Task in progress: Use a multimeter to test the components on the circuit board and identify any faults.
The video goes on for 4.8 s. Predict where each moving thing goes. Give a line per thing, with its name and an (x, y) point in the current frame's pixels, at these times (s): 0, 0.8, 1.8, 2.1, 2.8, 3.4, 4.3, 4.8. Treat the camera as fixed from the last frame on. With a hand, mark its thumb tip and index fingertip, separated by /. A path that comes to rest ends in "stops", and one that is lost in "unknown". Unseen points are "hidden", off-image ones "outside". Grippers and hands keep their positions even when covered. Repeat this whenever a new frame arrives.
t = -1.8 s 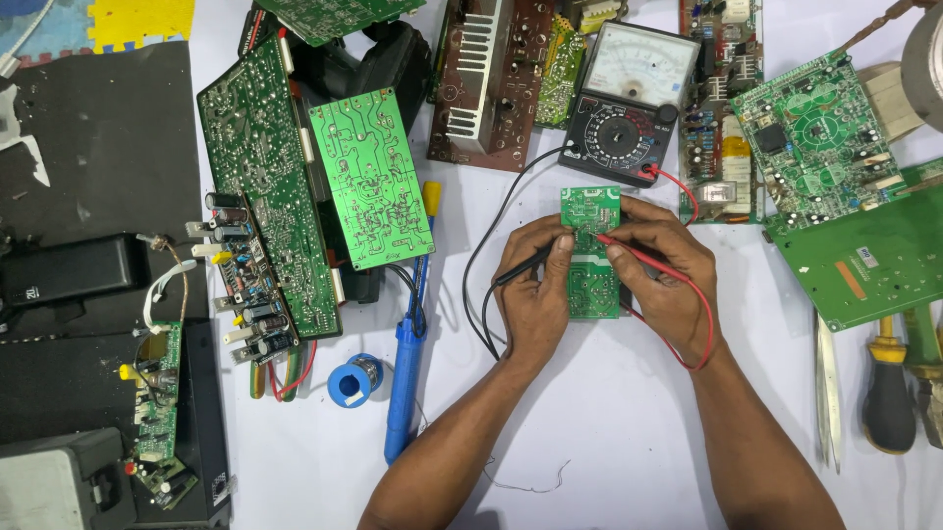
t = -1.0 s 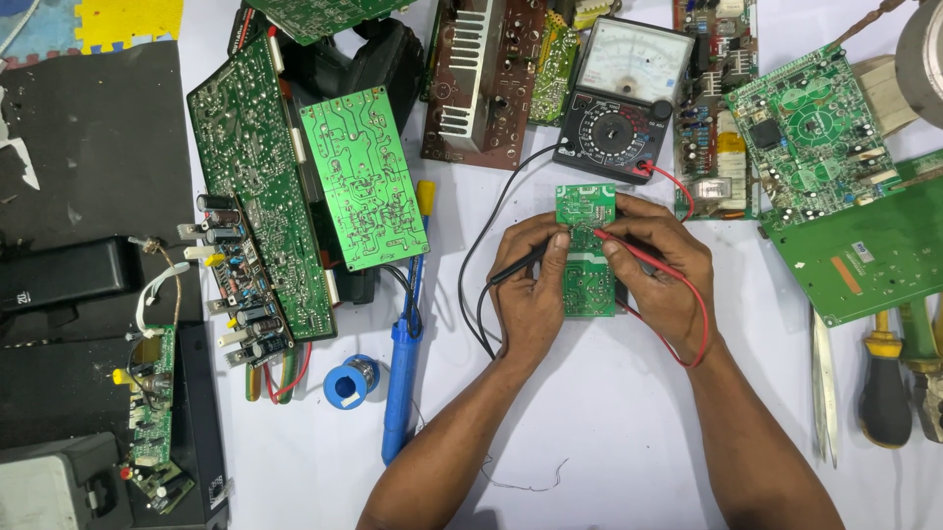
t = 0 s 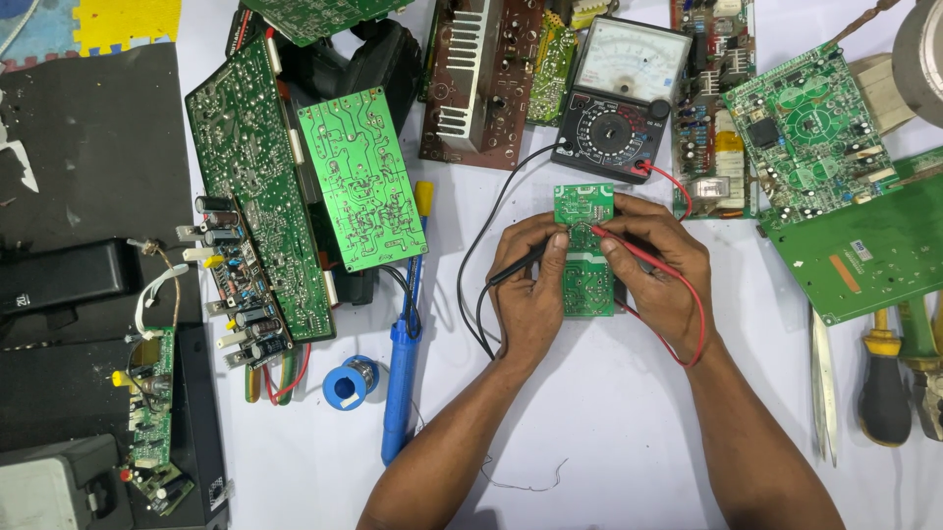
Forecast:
small green circuit board: (585, 250) (586, 251) (590, 250) (585, 254) (587, 246) (580, 238) stops
black multimeter probe: (517, 264) (519, 265) (521, 263) (517, 265) (511, 248) (508, 243) stops
left hand: (559, 233)/(564, 230) (562, 233)/(563, 230) (566, 236)/(570, 235) (562, 239)/(565, 240) (556, 228)/(562, 231) (554, 223)/(559, 224) stops

